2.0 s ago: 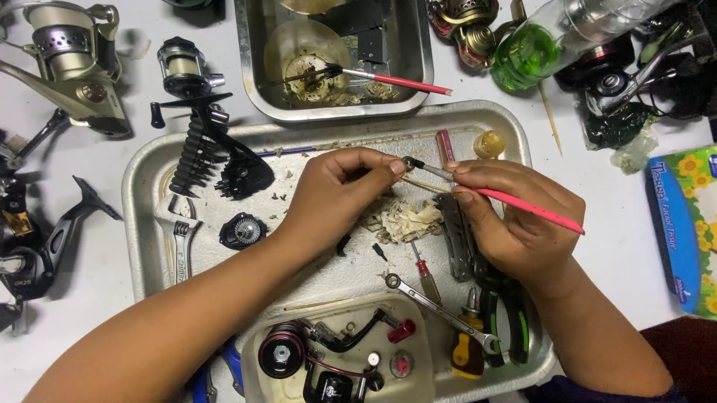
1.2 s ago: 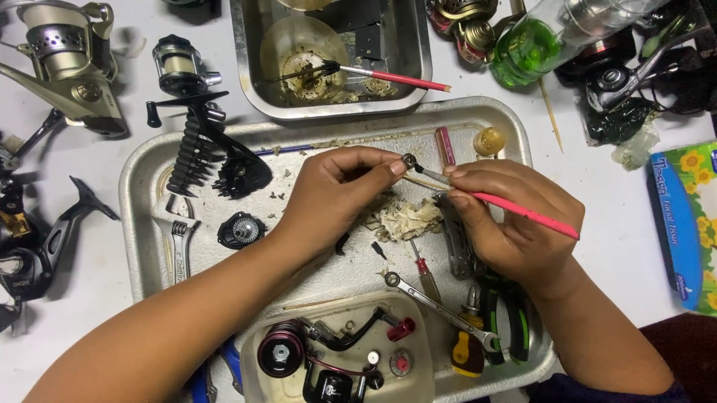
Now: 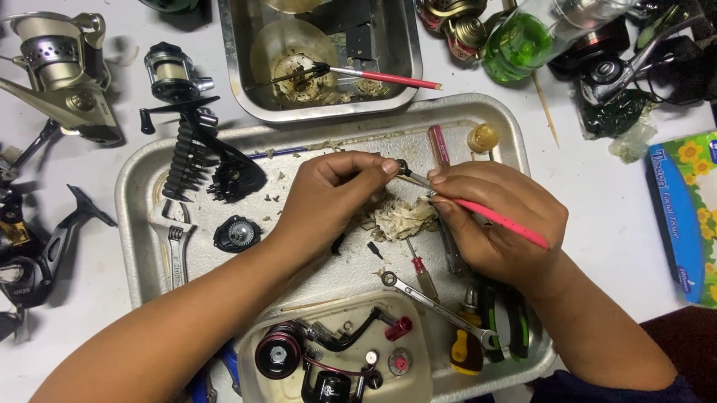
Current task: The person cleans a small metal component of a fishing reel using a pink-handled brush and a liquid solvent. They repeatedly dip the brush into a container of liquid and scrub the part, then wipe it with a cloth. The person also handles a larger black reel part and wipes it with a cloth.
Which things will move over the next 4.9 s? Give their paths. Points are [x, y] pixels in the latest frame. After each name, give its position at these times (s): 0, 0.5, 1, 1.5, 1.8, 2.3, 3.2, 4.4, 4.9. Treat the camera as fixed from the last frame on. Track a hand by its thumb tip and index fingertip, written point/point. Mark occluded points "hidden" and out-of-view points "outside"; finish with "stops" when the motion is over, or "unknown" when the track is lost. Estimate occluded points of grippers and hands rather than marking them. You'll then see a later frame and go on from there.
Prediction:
pink-handled brush: [474, 208] [475, 211] [486, 207] [491, 213] [506, 208] [501, 202] [482, 214] [501, 216] [502, 210]
right hand: [438, 199]/[440, 185] [437, 200]/[439, 192] [446, 194]/[448, 185] [450, 199]/[450, 192] [463, 193]/[464, 182] [456, 192]/[459, 182] [445, 200]/[447, 190] [461, 197]/[461, 189] [461, 193]/[463, 182]

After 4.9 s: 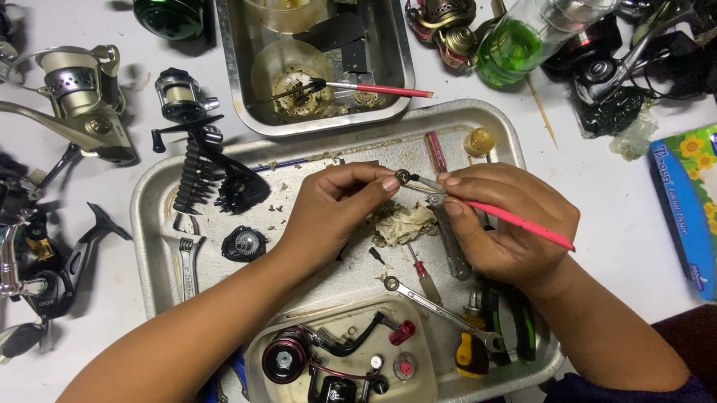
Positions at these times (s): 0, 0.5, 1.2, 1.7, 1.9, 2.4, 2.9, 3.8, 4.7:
pink-handled brush: [492, 210] [482, 224] [486, 209] [489, 208] [487, 213] [466, 183] [455, 192] [513, 165] [528, 125]
small round metal reel bearing: [402, 177] [402, 176] [402, 175] [400, 175] [402, 178] [400, 179] [416, 193] [400, 181] [384, 170]
left hand: [393, 186]/[397, 179] [393, 187]/[399, 179] [392, 186]/[398, 176] [389, 184]/[396, 177] [391, 184]/[398, 179] [388, 183]/[398, 185] [402, 195]/[415, 188] [391, 181]/[397, 177] [372, 178]/[378, 171]
right hand: [452, 196]/[452, 185] [435, 210]/[439, 202] [445, 200]/[452, 188] [449, 195]/[451, 187] [447, 200]/[450, 192] [437, 188]/[437, 175] [420, 207]/[427, 184] [489, 164]/[470, 145] [507, 126]/[503, 129]

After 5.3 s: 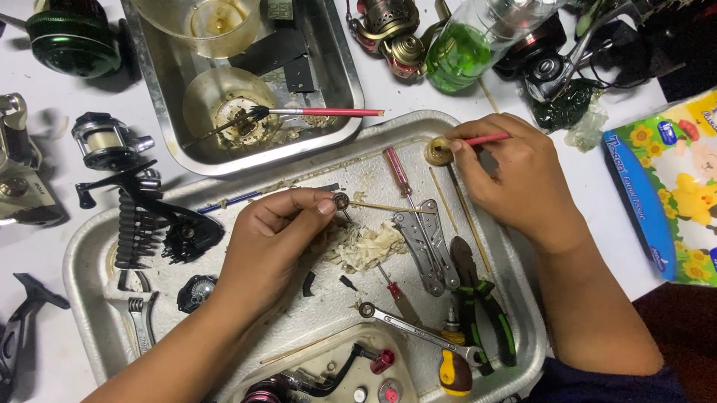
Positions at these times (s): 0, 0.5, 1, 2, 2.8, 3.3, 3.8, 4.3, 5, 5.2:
pink-handled brush: [473, 142] [481, 131] [491, 108] [427, 172] [443, 171] [467, 161] [393, 206] [394, 214] [498, 142] [480, 145]
small round metal reel bearing: [341, 201] [340, 200] [339, 199] [352, 201] [351, 201] [349, 201] [357, 213] [369, 228] [340, 194] [337, 192]
left hand: [330, 209]/[337, 201] [332, 208]/[336, 201] [330, 208]/[334, 199] [342, 213]/[349, 200] [339, 212]/[346, 200] [339, 209]/[347, 198] [350, 219]/[358, 214] [359, 232]/[366, 224] [332, 207]/[333, 198] [328, 205]/[332, 196]
right hand: [459, 142]/[451, 141] [463, 134]/[467, 137] [472, 108]/[475, 131] [419, 176]/[411, 170] [432, 175]/[426, 168] [454, 165]/[444, 153] [355, 233]/[368, 214] [372, 239]/[373, 224] [478, 132]/[478, 142] [462, 138]/[464, 140]

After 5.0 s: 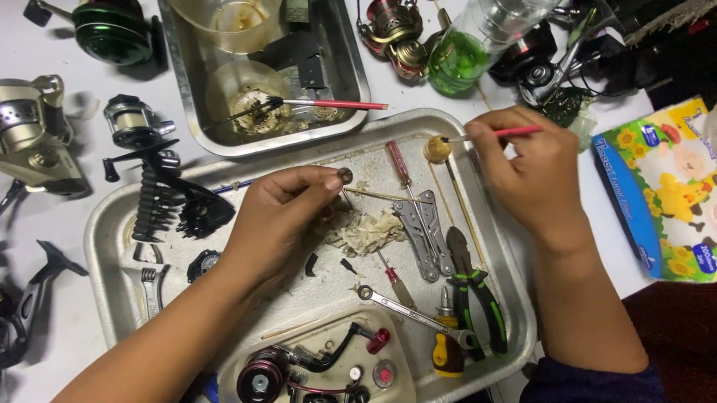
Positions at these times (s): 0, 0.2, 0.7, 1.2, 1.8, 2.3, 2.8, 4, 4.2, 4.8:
pink-handled brush: [491, 134] [475, 137] [471, 135] [512, 114] [437, 181] [434, 182] [442, 180] [477, 137] [454, 169] [437, 180]
right hand: [473, 124]/[473, 135] [458, 130]/[461, 133] [454, 126]/[461, 130] [503, 96]/[496, 115] [426, 191]/[421, 174] [418, 189]/[419, 177] [424, 189]/[427, 174] [442, 140]/[445, 130] [426, 168]/[429, 165] [410, 178]/[407, 173]

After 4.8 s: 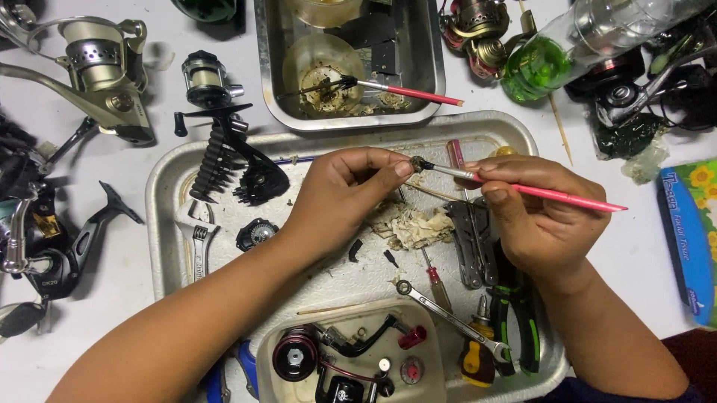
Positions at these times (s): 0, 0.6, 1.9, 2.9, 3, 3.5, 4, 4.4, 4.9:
pink-handled brush: [520, 188] [518, 203] [517, 204] [520, 200] [520, 201] [540, 203] [468, 176] [473, 183] [462, 190]
small round metal reel bearing: [416, 165] [417, 164] [418, 170] [421, 172] [422, 173] [418, 167] [428, 175] [435, 181] [429, 193]
left hand: [407, 170]/[411, 166] [407, 172]/[412, 165] [409, 175]/[413, 172] [411, 178]/[414, 172] [412, 178]/[414, 173] [407, 174]/[412, 167] [416, 184]/[423, 177] [411, 182]/[426, 182] [419, 198]/[424, 191]
right hand: [491, 181]/[487, 176] [479, 194]/[482, 185] [482, 193]/[482, 184] [486, 187]/[489, 180] [483, 191]/[483, 184] [506, 196]/[494, 177] [425, 191]/[442, 171] [438, 192]/[451, 175] [437, 206]/[441, 184]

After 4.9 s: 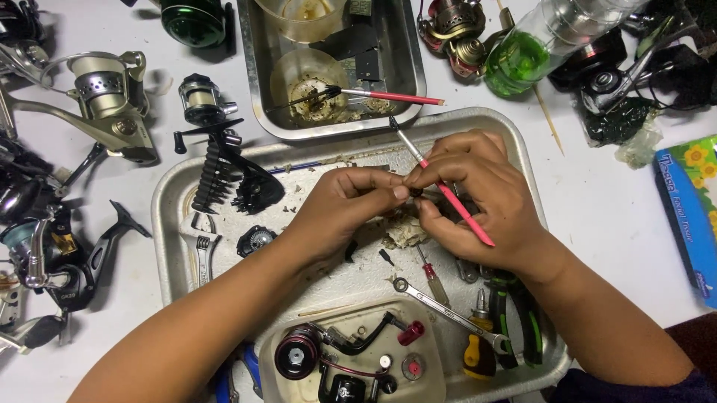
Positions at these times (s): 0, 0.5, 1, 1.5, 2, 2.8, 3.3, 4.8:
pink-handled brush: [441, 185] [472, 175] [489, 160] [481, 160] [478, 181] [478, 187] [502, 182] [485, 200]
small round metal reel bearing: [412, 190] [410, 184] [394, 164] [394, 165] [389, 158] [389, 157] [391, 156] [397, 161]
left hand: [404, 196]/[410, 189] [403, 193]/[408, 183] [387, 173]/[385, 169] [387, 174]/[389, 166] [382, 167]/[382, 164] [380, 164]/[386, 159] [382, 164]/[383, 165] [390, 170]/[392, 168]
right hand: [420, 201]/[420, 180] [452, 183]/[445, 164] [483, 168]/[468, 146] [475, 170]/[459, 151] [462, 194]/[459, 180] [456, 188]/[447, 192] [471, 178]/[472, 165] [451, 186]/[450, 182]

